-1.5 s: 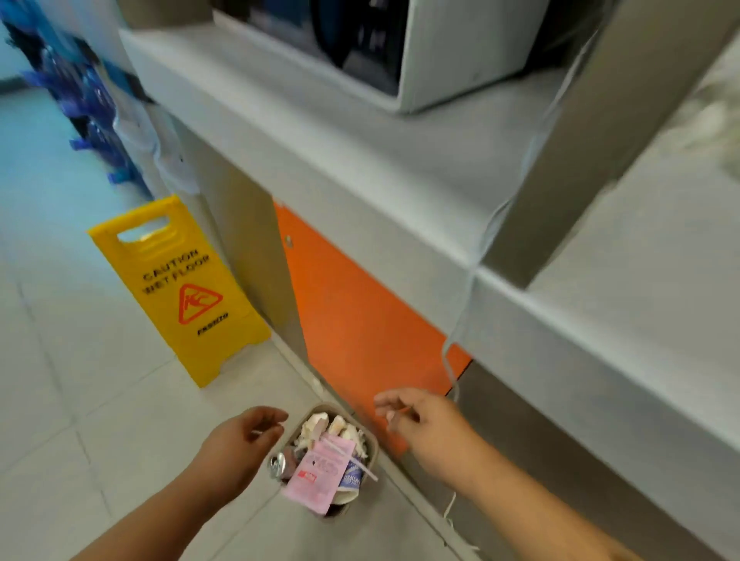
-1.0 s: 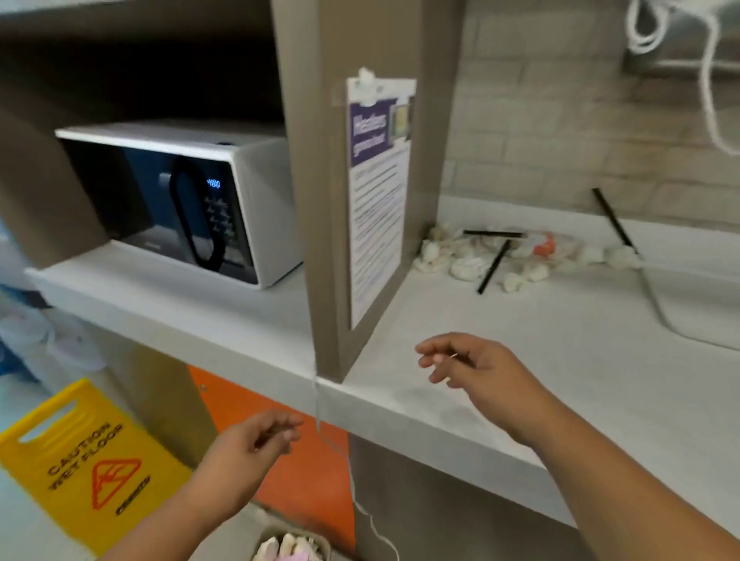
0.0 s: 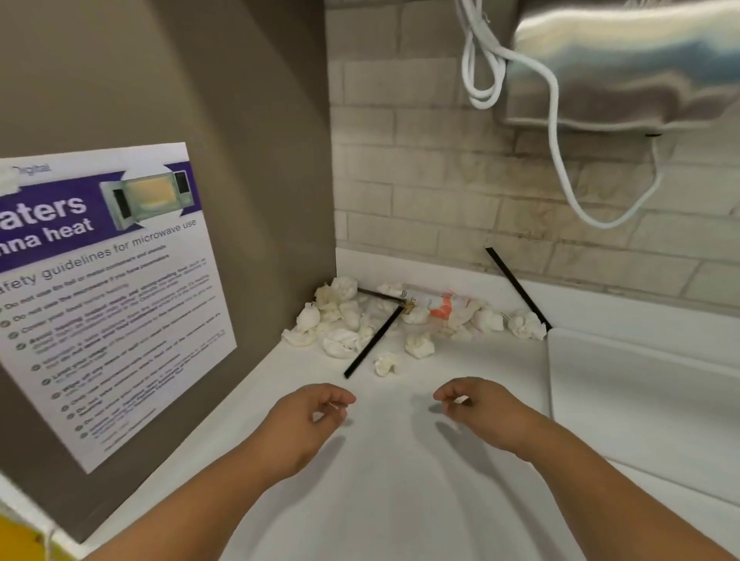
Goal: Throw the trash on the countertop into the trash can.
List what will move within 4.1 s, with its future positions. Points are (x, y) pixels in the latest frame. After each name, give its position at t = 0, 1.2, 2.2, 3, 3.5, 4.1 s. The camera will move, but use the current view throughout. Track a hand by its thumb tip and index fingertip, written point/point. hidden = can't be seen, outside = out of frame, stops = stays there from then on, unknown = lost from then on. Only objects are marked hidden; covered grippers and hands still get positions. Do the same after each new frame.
crumpled white tissue wad: (385, 364) (418, 362) (399, 359) (403, 369) (403, 382) (365, 388)
crumpled white tissue bunch: (488, 320) (488, 320) (477, 325) (471, 324) (480, 326) (525, 327)
left hand: (345, 408)/(356, 401) (418, 377)/(423, 339) (411, 367)/(407, 348) (408, 376)/(415, 335) (406, 382)/(416, 366) (369, 396)/(387, 379)
right hand: (444, 403)/(435, 399) (422, 369)/(420, 340) (494, 333)/(492, 334) (446, 326)/(474, 314) (487, 334)/(489, 322) (512, 328)/(516, 322)

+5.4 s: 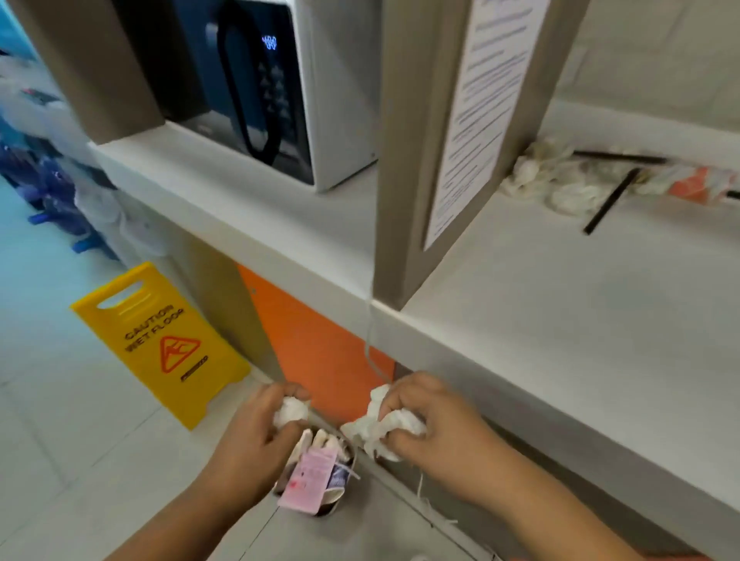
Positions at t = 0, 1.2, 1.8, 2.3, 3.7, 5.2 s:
crumpled white tissue bunch: (383, 425) (321, 461) (326, 458) (326, 458) hidden hidden
crumpled white tissue bunch: (575, 197) (575, 197) (575, 197) (575, 197) (575, 197) (589, 222)
crumpled white tissue with a tail: hidden hidden hidden hidden (659, 158) (617, 168)
left hand: (301, 422)/(314, 404) (325, 483)/(318, 476) (309, 481)/(308, 452) (299, 447)/(303, 432) (576, 246)/(603, 242) (609, 223)/(597, 203)
right hand: (383, 438)/(378, 425) (326, 473)/(316, 446) (326, 465)/(319, 436) (338, 426)/(324, 428) (655, 232)/(635, 224) (609, 202)/(600, 168)

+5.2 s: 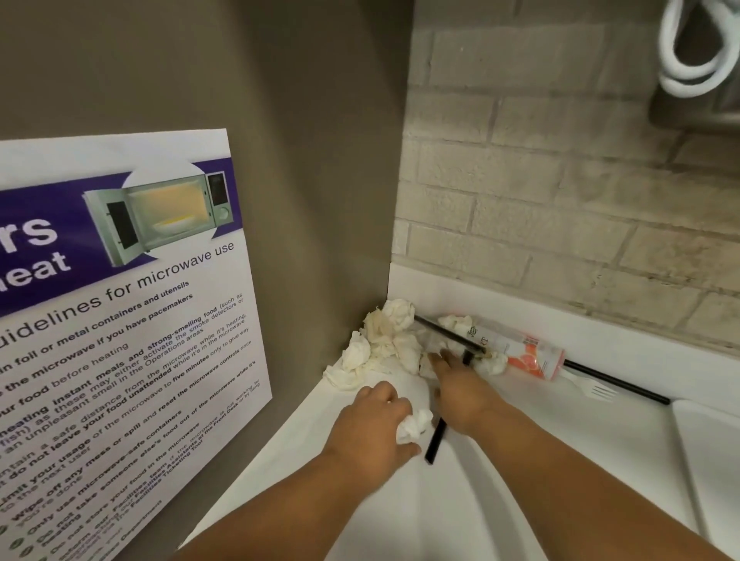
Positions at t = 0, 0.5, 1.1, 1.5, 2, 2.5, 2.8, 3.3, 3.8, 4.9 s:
crumpled white tissue bunch: (413, 426) (399, 397) (363, 391) (366, 417) (311, 480) outside hidden hidden outside outside
crumpled white tissue with a tail: (430, 363) (426, 366) (399, 373) (396, 397) (410, 498) outside hidden hidden outside outside
left hand: (422, 440)/(413, 408) (406, 400)/(404, 378) (361, 402)/(358, 359) (361, 426)/(373, 395) (325, 485)/(323, 447) outside/(198, 545) outside outside outside outside
right hand: (438, 393)/(429, 349) (429, 374)/(429, 356) (402, 383)/(404, 344) (398, 405)/(398, 377) (388, 495)/(400, 415) outside/(251, 553) outside outside outside outside

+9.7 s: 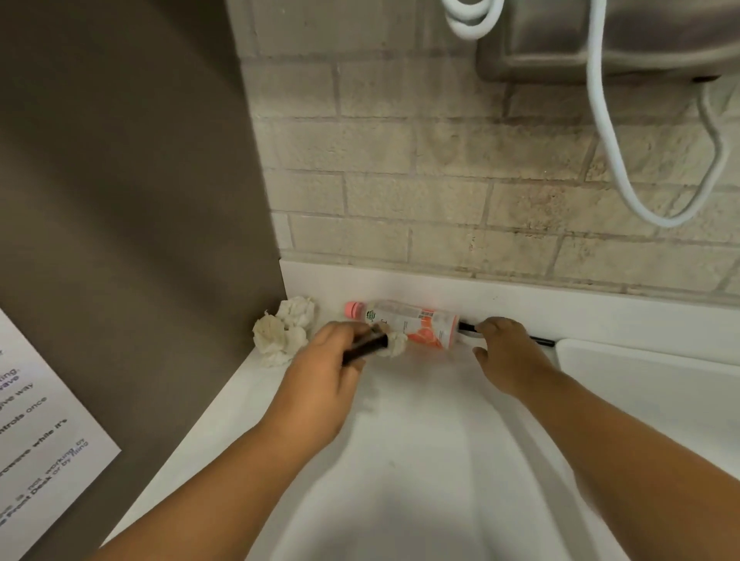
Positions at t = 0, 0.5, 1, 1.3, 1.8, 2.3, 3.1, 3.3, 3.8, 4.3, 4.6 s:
black straw: (361, 348) (280, 339) (222, 398) (138, 527) hidden hidden outside outside outside outside outside
black straw in clear wrapper: (375, 334) (308, 346) (268, 406) (210, 534) hidden outside outside outside outside outside outside
black straw: (509, 335) (451, 347) (514, 412) (486, 466) hidden outside outside outside outside outside outside
white plastic fork: (468, 341) (488, 381) (515, 437) (475, 484) hidden hidden outside outside outside outside outside
left hand: (361, 349)/(375, 332) (304, 322)/(319, 312) (259, 365)/(279, 346) (191, 459)/(229, 445) unknown
right hand: (475, 344)/(476, 324) (455, 353)/(455, 343) (480, 381)/(476, 381) (434, 414)/(434, 442) outside outside outside outside outside outside outside

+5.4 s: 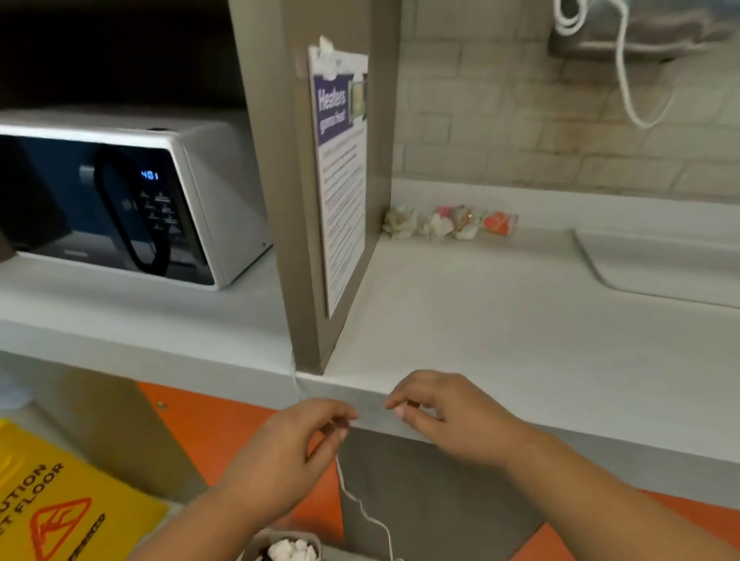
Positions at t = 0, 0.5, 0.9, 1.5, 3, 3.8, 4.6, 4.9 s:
stained crumpled tissue bunch: (400, 222) (400, 222) (400, 222) (400, 222) (405, 223) (416, 230) (431, 272) (425, 289)
small crumpled white tissues: (451, 228) (451, 228) (451, 228) (451, 228) (453, 238) (468, 253) (472, 266) (470, 269)
left hand: (343, 433)/(364, 422) (463, 304)/(475, 300) (471, 276)/(482, 270) (425, 239)/(415, 216) (423, 236)/(406, 207) (420, 238)/(421, 230) (437, 278)/(437, 260) (430, 292)/(432, 273)
right hand: (396, 406)/(382, 406) (533, 289)/(520, 293) (534, 264)/(524, 266) (479, 241)/(468, 222) (461, 247)/(449, 222) (475, 256)/(465, 240) (481, 272)/(472, 265) (480, 282)/(479, 280)

